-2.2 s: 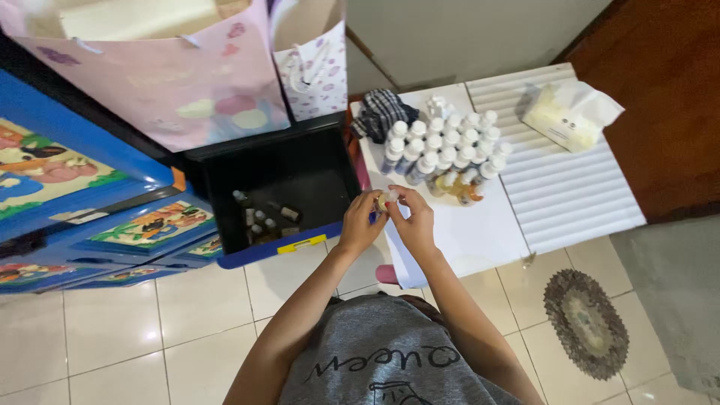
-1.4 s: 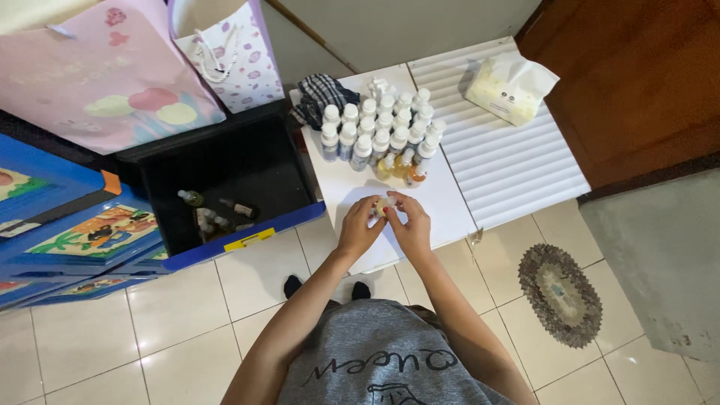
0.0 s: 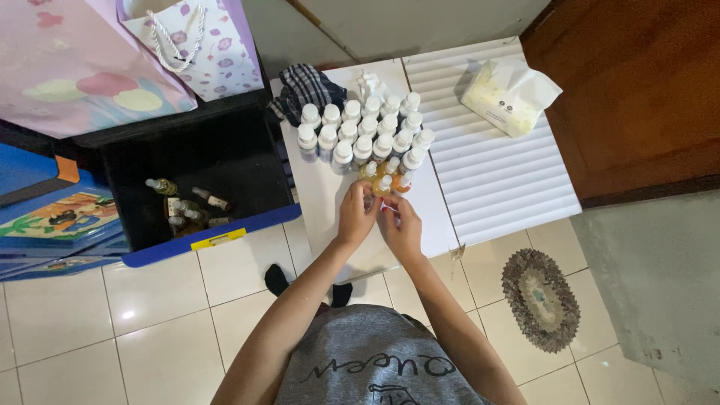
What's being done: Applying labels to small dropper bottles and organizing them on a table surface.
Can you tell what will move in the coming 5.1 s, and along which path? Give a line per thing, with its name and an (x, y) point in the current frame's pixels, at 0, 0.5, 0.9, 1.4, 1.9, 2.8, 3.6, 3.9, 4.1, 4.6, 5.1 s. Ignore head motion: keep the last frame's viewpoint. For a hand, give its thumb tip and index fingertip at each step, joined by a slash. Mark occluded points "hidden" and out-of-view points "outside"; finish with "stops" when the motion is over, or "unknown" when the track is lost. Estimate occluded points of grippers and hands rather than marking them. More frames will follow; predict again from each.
small yellow dropper bottle with white cap: (162, 186) (162, 186) (162, 186) (162, 186) (162, 186) (162, 186) (162, 186) (162, 186) (162, 186) (168, 209) (147, 193)
left hand: (380, 198)/(369, 185) (361, 201)/(358, 189) (334, 205)/(330, 193) (283, 205)/(277, 195) (229, 207)/(221, 198) (166, 216)/(161, 208) (193, 221)/(179, 209) (193, 221)/(181, 211) (196, 222)/(182, 212) (207, 220)/(190, 211) (190, 208)/(184, 196)
right hand: (388, 208)/(387, 199) (377, 209)/(376, 200) (349, 209)/(347, 198) (303, 204)/(300, 193) (254, 203)/(251, 192) (205, 203)/(200, 193) (191, 209)/(184, 198) (186, 212)/(183, 200) (194, 214)/(187, 203) (201, 215)/(202, 210) (184, 199)/(181, 191)

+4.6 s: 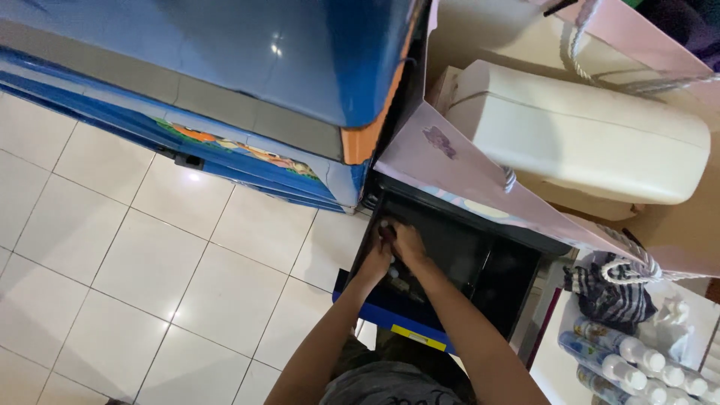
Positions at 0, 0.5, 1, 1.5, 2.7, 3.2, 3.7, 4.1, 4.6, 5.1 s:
small yellow dropper bottle with white cap: (385, 230) (399, 224) (429, 247) (465, 290) (586, 402) outside outside outside (649, 404) (621, 400)
left hand: (388, 239)/(378, 219) (394, 233)/(392, 213) (412, 243)/(414, 224) (444, 267)/(443, 243) (526, 340)/(536, 324) (543, 366)/(555, 351) (560, 377)/(571, 360) (573, 368)/(575, 354) (575, 348)/(574, 335) (567, 348)/(569, 337)
right hand: (383, 229)/(383, 220) (396, 222)/(397, 211) (423, 237)/(426, 225) (456, 273)/(458, 259) (549, 358)/(558, 347) (564, 382)/(579, 371) (581, 393)/(598, 385) (582, 386)/(595, 383) (584, 385)/(599, 376) (578, 379)/(595, 371)

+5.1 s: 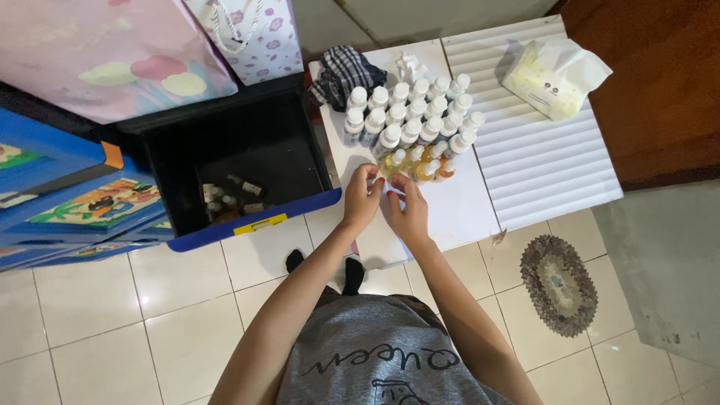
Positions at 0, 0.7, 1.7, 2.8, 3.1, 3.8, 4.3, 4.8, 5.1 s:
small yellow dropper bottle with white cap: hidden hidden hidden hidden (254, 214) (253, 214) (243, 210) (242, 202) (244, 197)
left hand: (381, 179)/(376, 170) (336, 186)/(333, 177) (250, 199)/(244, 191) (242, 216)/(233, 201) (251, 220)/(250, 208) (251, 222)/(250, 208) (244, 218)/(237, 201) (246, 210)/(236, 193) (254, 205)/(241, 185)
right hand: (391, 192)/(394, 176) (353, 191)/(352, 175) (272, 191)/(266, 175) (245, 205)/(239, 191) (250, 216)/(244, 199) (250, 211)/(253, 207) (241, 207)/(241, 200) (236, 201)/(237, 192) (239, 195)/(242, 187)

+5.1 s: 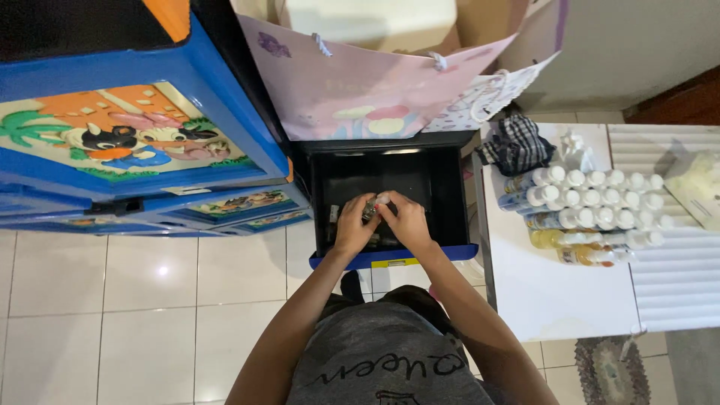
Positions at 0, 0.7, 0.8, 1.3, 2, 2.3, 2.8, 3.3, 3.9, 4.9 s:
small yellow dropper bottle with white cap: (375, 206) (419, 207) (428, 209) (463, 221) (507, 248) (527, 261) (540, 256) (549, 238) (547, 245) (547, 245)
left hand: (379, 215)/(372, 194) (417, 213)/(416, 193) (425, 215)/(425, 196) (457, 225)/(454, 205) (494, 253)/(497, 233) (508, 264)/(511, 245) (514, 258)/(515, 239) (517, 241)/(512, 229) (513, 237)/(509, 226) (452, 226)/(449, 217)
right hand: (378, 205)/(381, 198) (423, 209)/(428, 195) (431, 212)/(437, 197) (463, 223)/(469, 211) (501, 249)/(508, 239) (516, 260)/(524, 250) (527, 260)/(536, 247) (528, 257)/(534, 243) (528, 255)/(535, 242) (475, 230)/(475, 216)

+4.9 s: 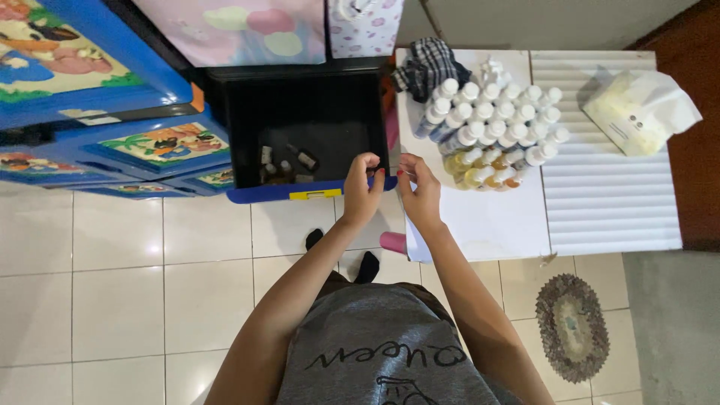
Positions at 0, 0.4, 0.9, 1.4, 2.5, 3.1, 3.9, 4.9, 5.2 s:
small yellow dropper bottle with white cap: (286, 170) (286, 170) hidden hidden (304, 190) (304, 180) (305, 165) (352, 159) (376, 166)
left hand: (381, 170)/(376, 159) (339, 164)/(334, 154) (295, 158)/(290, 149) (281, 165)/(273, 154) (297, 192)/(300, 184) (302, 188)/(301, 175) (308, 180)/(302, 159) (356, 174)/(351, 153) (377, 180)/(372, 156)
right hand: (404, 173)/(403, 157) (367, 162)/(365, 146) (333, 152)/(329, 138) (314, 161)/(308, 148) (309, 195)/(308, 185) (302, 175)/(305, 170) (309, 163)/(311, 154) (357, 164)/(362, 147) (382, 175)/(386, 159)

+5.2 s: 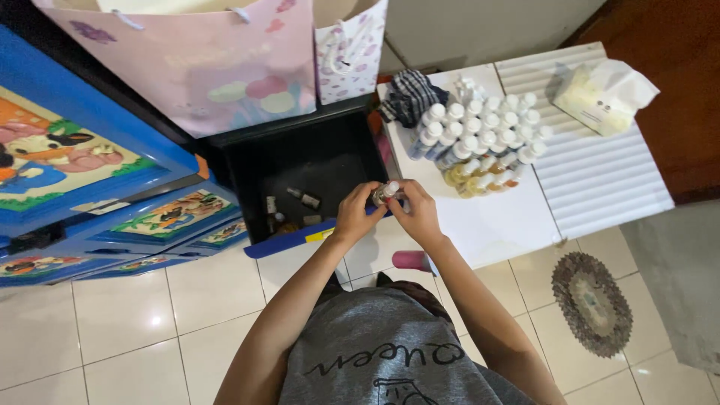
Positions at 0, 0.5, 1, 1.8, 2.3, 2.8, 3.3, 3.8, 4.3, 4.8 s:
small yellow dropper bottle with white cap: (385, 194) (424, 196) (441, 190) (443, 162) (436, 165) stops
left hand: (386, 205)/(377, 185) (418, 209)/(415, 188) (430, 205)/(424, 184) (429, 178)/(424, 159) (423, 180)/(420, 161) (396, 185)/(392, 169) (352, 191)/(346, 176) (318, 197)/(312, 182) (295, 198)/(292, 186) (303, 212)/(300, 199)
right hand: (391, 200)/(393, 185) (425, 202)/(428, 188) (438, 201)/(442, 187) (437, 194)/(445, 167) (439, 193)/(443, 168) (415, 189)/(414, 166) (374, 186)/(369, 167) (347, 184)/(338, 167) (328, 185)/(319, 172) (327, 205)/(322, 195)

